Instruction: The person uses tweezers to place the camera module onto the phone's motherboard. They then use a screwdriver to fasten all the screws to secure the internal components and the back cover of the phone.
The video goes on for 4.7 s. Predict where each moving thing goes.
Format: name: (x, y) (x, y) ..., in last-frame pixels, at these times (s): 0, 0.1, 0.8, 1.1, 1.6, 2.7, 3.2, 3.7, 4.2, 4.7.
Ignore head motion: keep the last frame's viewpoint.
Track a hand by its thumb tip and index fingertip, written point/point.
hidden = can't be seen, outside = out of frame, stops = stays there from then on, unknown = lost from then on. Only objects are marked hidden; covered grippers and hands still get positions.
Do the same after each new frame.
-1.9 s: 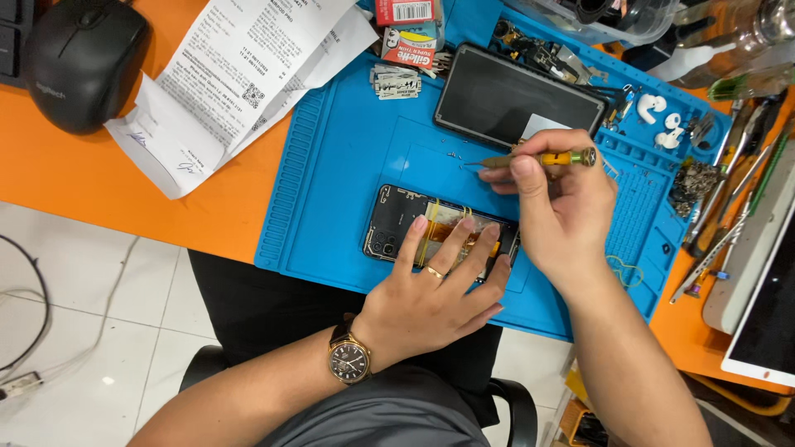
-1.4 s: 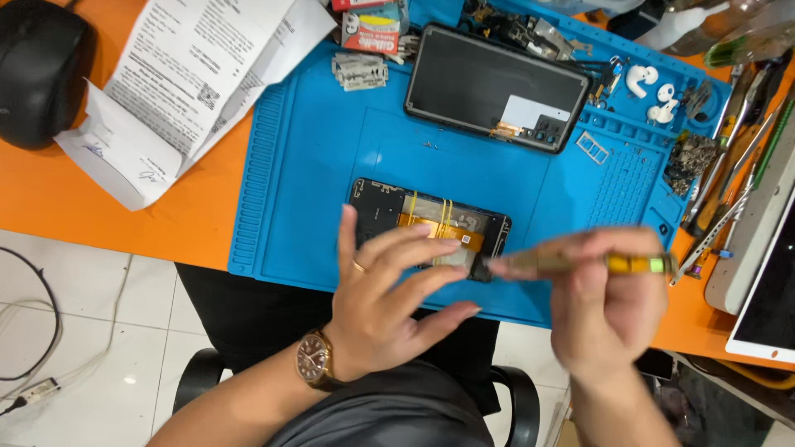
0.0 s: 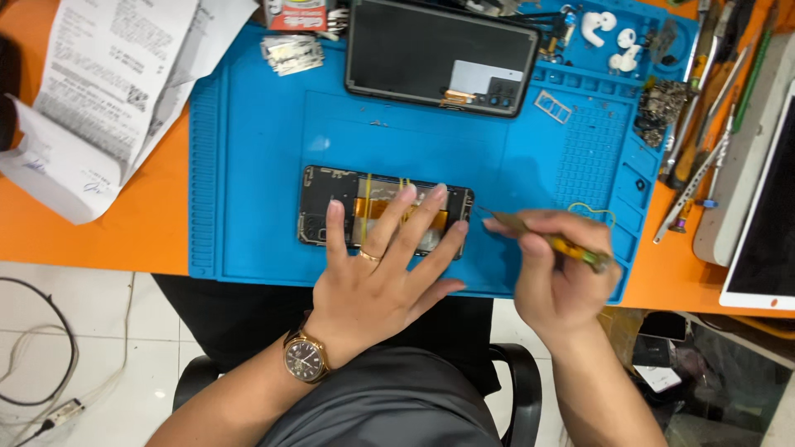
yellow and olive precision screwdriver: (550, 241) (539, 232) (527, 177) (521, 181) (532, 184) (457, 102) (567, 216) (543, 225) (528, 228) (537, 208)
left hand: (469, 286)/(466, 227) (470, 285)/(469, 224) (459, 255)/(459, 249) (457, 248)/(451, 257) (465, 248)/(453, 258) (460, 243)/(449, 252) (455, 246)/(458, 242) (449, 251)/(462, 245) (446, 253)/(461, 244) (453, 253)/(462, 248)
right hand: (529, 245)/(536, 232) (522, 238)/(526, 224) (491, 218)/(511, 207) (499, 207)/(523, 195) (499, 213)/(537, 208) (437, 112)/(448, 102) (565, 217)/(573, 209) (519, 224)/(516, 226) (502, 232)/(512, 221) (501, 247)/(498, 231)

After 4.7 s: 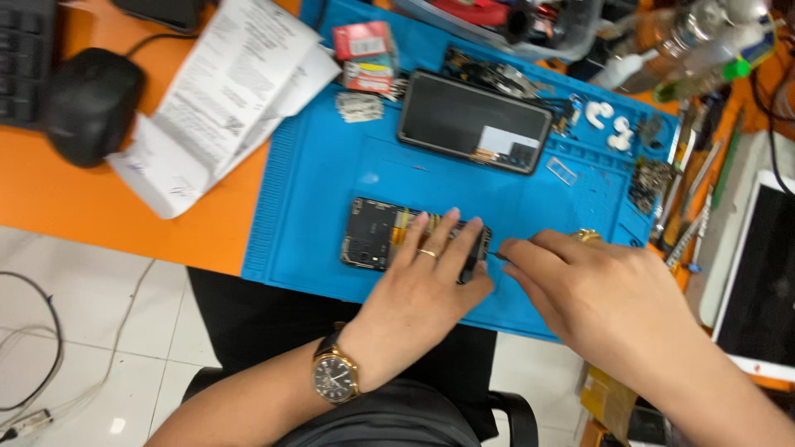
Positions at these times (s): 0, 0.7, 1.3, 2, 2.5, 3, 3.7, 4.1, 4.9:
yellow and olive precision screwdriver: (549, 246) (544, 244) (515, 164) (578, 223) (675, 359) (688, 394) (690, 405) (676, 395) (531, 289)
left hand: (471, 280)/(480, 276) (474, 283)/(474, 280) (482, 272)/(481, 273) (487, 282)/(466, 253) (556, 378)/(571, 367) (566, 382)/(584, 360) (564, 386)/(574, 371) (555, 381)/(563, 369) (464, 311)/(464, 285)
right hand: (515, 277)/(513, 264) (505, 277)/(529, 258) (496, 169)/(500, 164) (588, 223)/(579, 213) (713, 379)/(672, 347) (718, 421)/(682, 374) (711, 432)/(680, 389) (692, 418)/(667, 382) (520, 291)/(523, 280)

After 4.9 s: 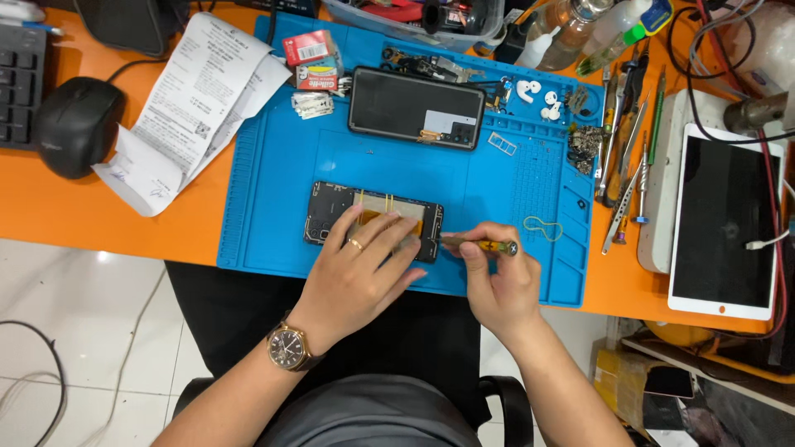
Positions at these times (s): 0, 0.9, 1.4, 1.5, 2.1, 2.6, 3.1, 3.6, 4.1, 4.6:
yellow and olive precision screwdriver: (479, 245) (461, 216) (492, 220) (494, 236) (498, 234) (438, 149) (454, 160) (531, 244) (552, 264) (558, 272)
left hand: (423, 271)/(419, 246) (431, 287)/(437, 266) (440, 288)/(452, 260) (442, 287)/(448, 264) (434, 279)/(445, 267) (435, 278)/(439, 266) (409, 261)/(399, 239) (442, 271)/(447, 253) (455, 281)/(458, 269) (454, 281)/(461, 264)
right hand: (469, 247)/(473, 238) (443, 254)/(441, 251) (470, 266)/(461, 250) (458, 259)/(476, 254) (455, 264)/(486, 269) (426, 152)/(430, 155) (455, 159)/(453, 160) (569, 241)/(538, 236) (585, 269)/(554, 258) (596, 280)/(562, 268)

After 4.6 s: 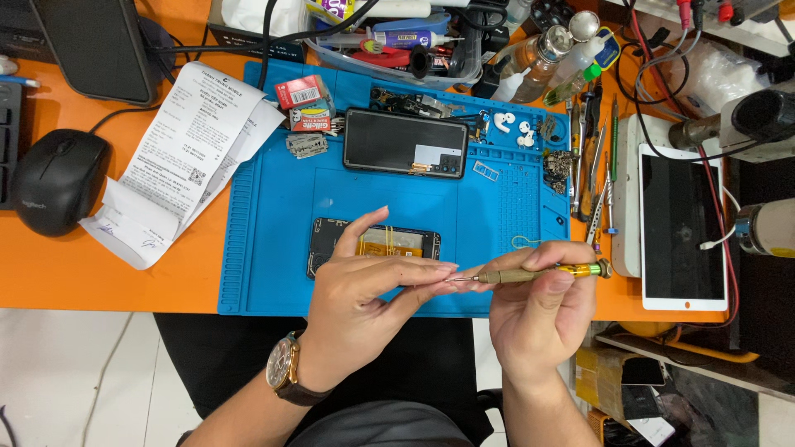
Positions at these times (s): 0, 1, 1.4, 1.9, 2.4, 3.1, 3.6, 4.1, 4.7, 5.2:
yellow and olive precision screwdriver: (532, 274) (543, 313) (546, 321) (558, 294) (484, 274) (485, 245) (494, 237) (491, 249) (491, 265) (577, 289)
left hand: (446, 293)/(451, 278) (454, 297)/(455, 282) (456, 299)/(458, 285) (436, 293)/(440, 282) (423, 298)/(415, 304) (416, 297)/(429, 293) unknown
right hand: (563, 277)/(534, 270) (563, 336)/(544, 308) (572, 349)/(547, 316) (575, 305)/(554, 287) (482, 280)/(474, 274) (468, 283)/(440, 265) (467, 269)/(469, 263) (450, 287)/(478, 283) (453, 294)/(467, 277) (592, 294)/(571, 283)

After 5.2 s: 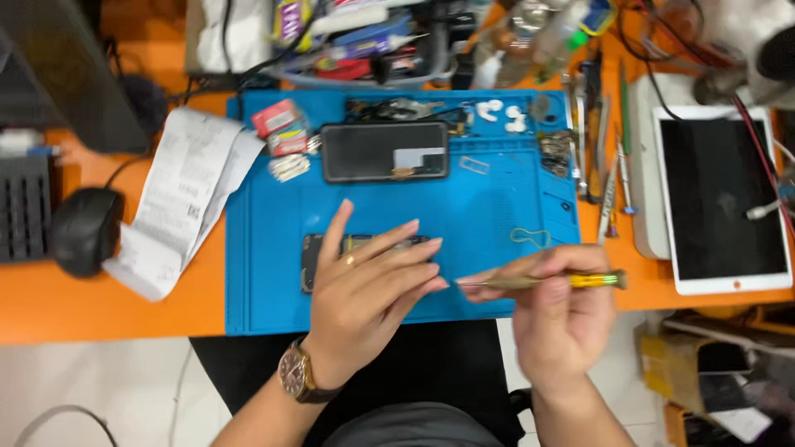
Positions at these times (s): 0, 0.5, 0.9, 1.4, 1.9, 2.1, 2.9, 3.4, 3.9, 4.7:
yellow and olive precision screwdriver: (544, 282) (576, 311) (567, 310) (484, 294) (450, 299) (444, 299) (456, 268) (464, 293) (450, 292) (450, 291)
left hand: (442, 287)/(440, 281) (480, 305)/(480, 302) (479, 306)/(474, 299) (400, 304)/(394, 296) (402, 313)/(392, 320) (407, 317)/(391, 315) unknown
right hand: (555, 286)/(542, 275) (579, 313)/(559, 297) (566, 310)/(551, 298) (472, 298)/(471, 290) (432, 305)/(432, 294) (425, 306)/(429, 299) (430, 298)/(439, 285) (430, 318)/(456, 319) (431, 315)/(426, 292) (427, 324)/(426, 310)

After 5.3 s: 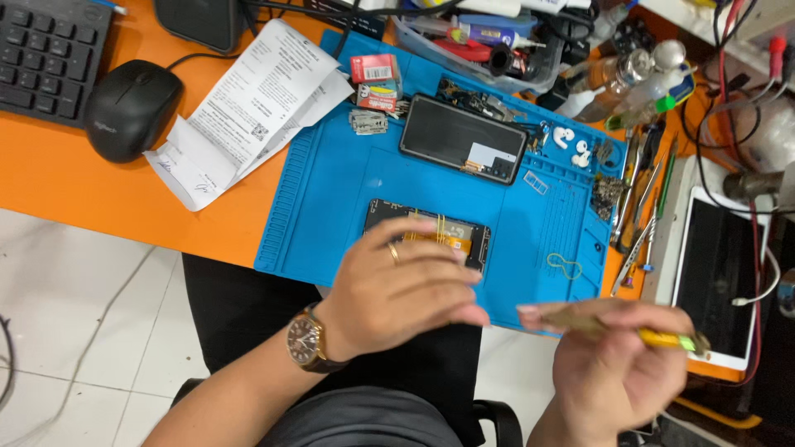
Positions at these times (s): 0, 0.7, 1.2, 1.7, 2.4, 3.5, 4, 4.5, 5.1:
yellow and olive precision screwdriver: (616, 332) (586, 371) (538, 304) (523, 295) (523, 271) (521, 280) (541, 219) (454, 168) (608, 305)
left hand: (492, 329)/(473, 301) (503, 354)/(481, 331) (472, 328)/(471, 272) (470, 321)/(479, 267) (464, 321)/(475, 267) (464, 301)/(473, 274) (464, 290)/(468, 280) (468, 308)/(472, 275) (534, 320)/(539, 301)
right hand: (613, 332)/(601, 320) (582, 382)/(576, 357) (531, 306)/(528, 300) (507, 299)/(510, 288) (495, 296)/(515, 306) (496, 297)/(522, 300) (511, 228)/(515, 220) (438, 176)/(441, 170) (622, 312)/(598, 302)

